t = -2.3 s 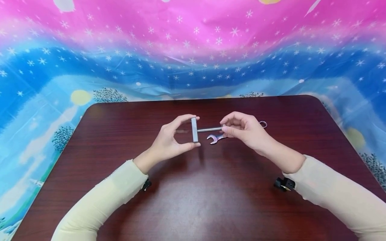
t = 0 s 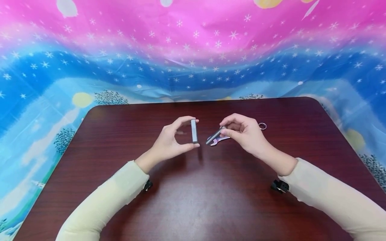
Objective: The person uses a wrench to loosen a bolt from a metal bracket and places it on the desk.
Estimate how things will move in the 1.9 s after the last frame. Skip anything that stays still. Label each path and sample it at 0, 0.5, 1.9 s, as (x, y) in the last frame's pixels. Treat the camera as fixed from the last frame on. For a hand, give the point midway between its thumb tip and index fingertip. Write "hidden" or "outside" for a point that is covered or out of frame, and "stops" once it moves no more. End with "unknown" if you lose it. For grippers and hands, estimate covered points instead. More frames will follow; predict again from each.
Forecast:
long steel bolt: (215, 135) (214, 129) (210, 127)
right hand: (223, 129) (222, 124) (217, 122)

